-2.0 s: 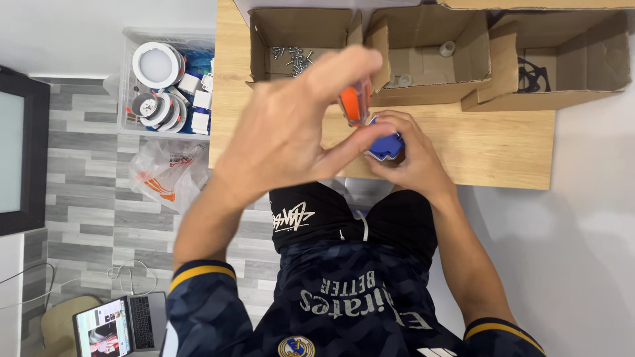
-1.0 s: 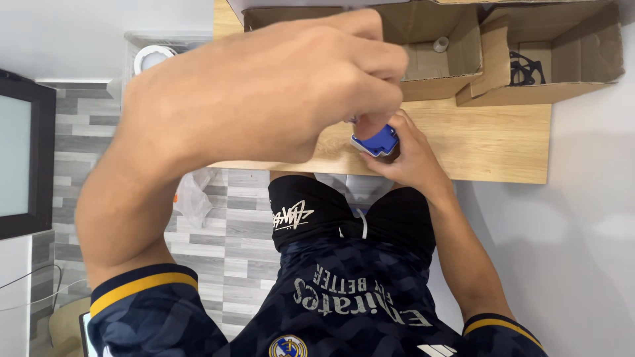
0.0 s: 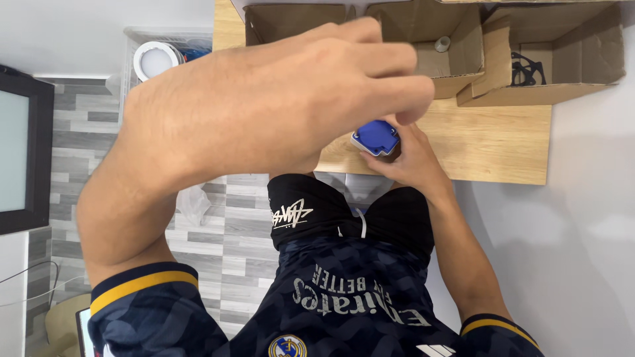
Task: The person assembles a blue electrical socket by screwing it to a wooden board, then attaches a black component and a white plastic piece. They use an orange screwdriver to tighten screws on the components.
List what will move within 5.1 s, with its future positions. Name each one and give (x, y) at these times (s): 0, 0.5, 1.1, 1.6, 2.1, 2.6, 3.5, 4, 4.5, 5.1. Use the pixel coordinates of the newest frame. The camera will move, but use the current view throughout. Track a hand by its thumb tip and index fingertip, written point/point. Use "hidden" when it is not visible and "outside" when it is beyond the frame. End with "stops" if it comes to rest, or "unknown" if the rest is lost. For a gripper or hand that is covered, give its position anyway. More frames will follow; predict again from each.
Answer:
orange-handled screwdriver: (353, 113) (347, 107) hidden hidden hidden hidden hidden hidden (357, 105) (365, 105)
left hand: (303, 97)/(367, 128) (379, 50)/(340, 48) (326, 117)/(372, 125) (354, 93)/(355, 86) (314, 117)/(354, 137) (345, 86)/(354, 78) (390, 94)/(356, 78) (307, 112)/(344, 138) (372, 116)/(388, 86) (354, 76)/(406, 77)

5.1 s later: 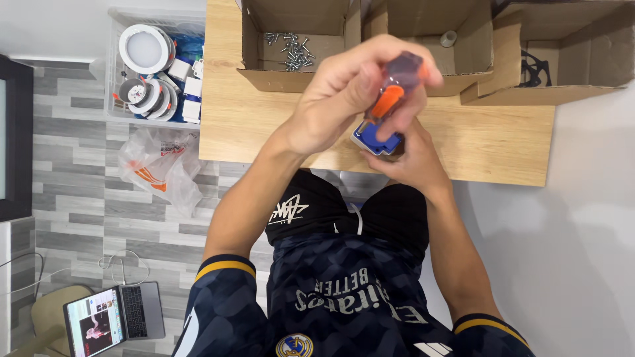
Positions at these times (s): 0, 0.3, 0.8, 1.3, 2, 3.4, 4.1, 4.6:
orange-handled screwdriver: (382, 109) (394, 114) (386, 119) (376, 123) (255, 40) (232, 51) (306, 124) (307, 126)
blue electrical socket with flip lid: (378, 139) (380, 140) (376, 147) (391, 142) (376, 127) (385, 131) (394, 129) (394, 129)
small silver screw: hidden hidden hidden hidden hidden (331, 22) (412, 121) (407, 123)
left hand: (373, 77)/(426, 79) (385, 92)/(429, 83) (386, 88)/(425, 113) (355, 96)/(397, 124) (242, 57)/(266, 14) (245, 53)/(211, 44) (309, 127)/(279, 112) (309, 129)/(280, 114)
right hand: (365, 153)/(382, 124) (365, 153)/(390, 144) (366, 153)/(369, 150) (367, 151)/(379, 125) (364, 152)/(376, 116) (367, 153)/(374, 113) (400, 128)/(408, 111) (400, 125)/(406, 118)

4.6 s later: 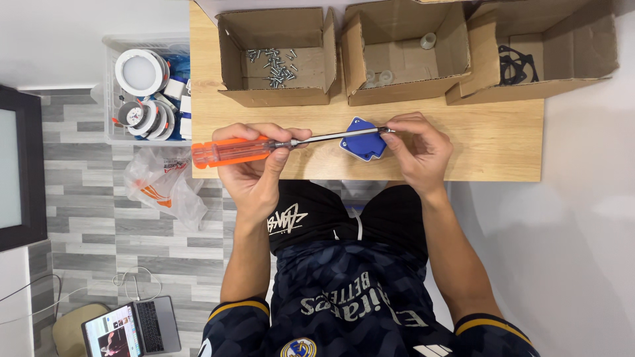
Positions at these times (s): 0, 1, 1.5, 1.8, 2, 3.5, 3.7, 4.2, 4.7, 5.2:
orange-handled screwdriver: (284, 144) (296, 136) (329, 162) (414, 188) (419, 194) (398, 130) (396, 131) (394, 127) (388, 135) (390, 138)
blue electrical socket with flip lid: (364, 140) (364, 140) (364, 140) (364, 140) (364, 140) (353, 165) stops
small silver screw: (389, 130) (404, 127) (391, 183) hidden hidden (356, 169) stops
left hand: (286, 147)/(256, 135) (298, 139)/(272, 128) (336, 174)/(321, 141) (405, 202)/(433, 163) (411, 204)/(438, 186) (374, 193)/(376, 149) (372, 189)/(375, 150) stops
right hand: (383, 132)/(388, 125) (398, 125)/(400, 122) (430, 167)/(423, 115) (480, 214)/(519, 154) (458, 198)/(495, 153) (427, 119)/(470, 74) (400, 131)/(462, 57) (364, 121)/(425, 58) (386, 134)/(414, 56) (338, 141)/(413, 67)

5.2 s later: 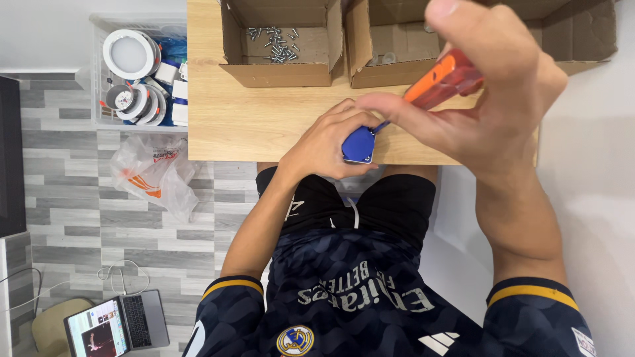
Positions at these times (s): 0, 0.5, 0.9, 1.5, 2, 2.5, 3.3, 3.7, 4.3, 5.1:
right hand: (356, 107)/(444, 22) (427, 109)/(444, 22) (376, 85)/(454, 21) (431, 90)/(443, 26) (392, 83)/(468, 12) (434, 87)/(432, 24) (381, 97)/(434, 28) (420, 96)/(435, 21) (354, 123)/(437, 41) (367, 99)/(440, 23)

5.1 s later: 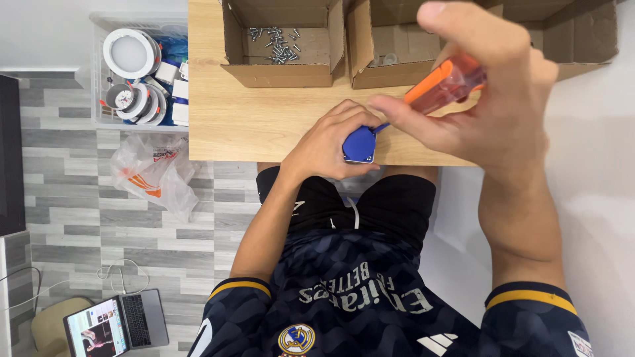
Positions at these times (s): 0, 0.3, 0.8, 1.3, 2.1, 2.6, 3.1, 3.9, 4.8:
orange-handled screwdriver: (414, 102) (405, 103) (405, 97) (408, 100) (399, 114) (517, 122) (432, 128) (425, 119) (428, 108)
blue electrical socket with flip lid: (359, 145) (359, 145) (360, 143) (368, 148) (367, 148) (364, 147) (346, 135) (340, 130) (354, 128)
small silver screw: (373, 131) (374, 131) (376, 126) (371, 131) (360, 152) (360, 112) stops
left hand: (381, 169)/(380, 129) (379, 169)/(378, 129) (382, 168)/(380, 127) (389, 160)/(376, 123) (394, 158)/(362, 124) (386, 168)/(366, 118) (350, 158)/(324, 110) (347, 154)/(346, 104) (362, 148)/(359, 106)
right hand: (367, 98)/(440, 23) (369, 107)/(418, 34) (401, 117)/(438, 21) (375, 103)/(436, 36) (380, 102)/(394, 94) (491, 110)/(485, 82) (403, 125)/(409, 107) (391, 121)/(405, 106) (396, 115)/(406, 98)

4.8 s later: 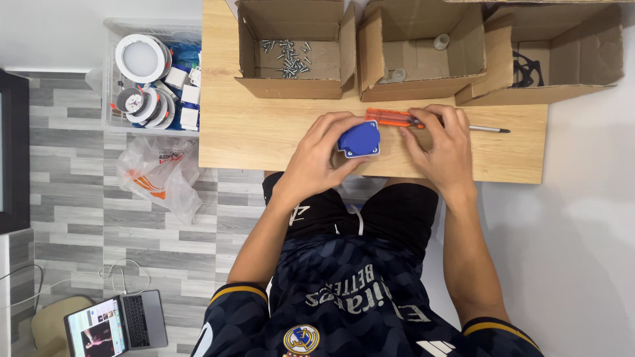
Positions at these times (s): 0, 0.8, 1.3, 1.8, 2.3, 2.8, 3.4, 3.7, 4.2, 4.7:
blue electrical socket with flip lid: (360, 140) (364, 151) (371, 151) (370, 154) (372, 157) stops
left hand: (367, 160)/(366, 119) (360, 170)/(367, 119) (361, 166)/(366, 123) (373, 180)/(369, 131) (380, 185)/(370, 137) (376, 138)/(366, 146) (374, 188)/(371, 139) (376, 184)/(374, 136) (381, 182)/(376, 136) (387, 179)/(370, 147)
right hand: (401, 127)/(411, 112) (373, 171)/(373, 133) (367, 174)/(388, 128) (367, 170)/(383, 131) (368, 166)/(383, 137) (370, 166)/(386, 138) (368, 166)/(384, 140) (368, 163)/(384, 139) stops

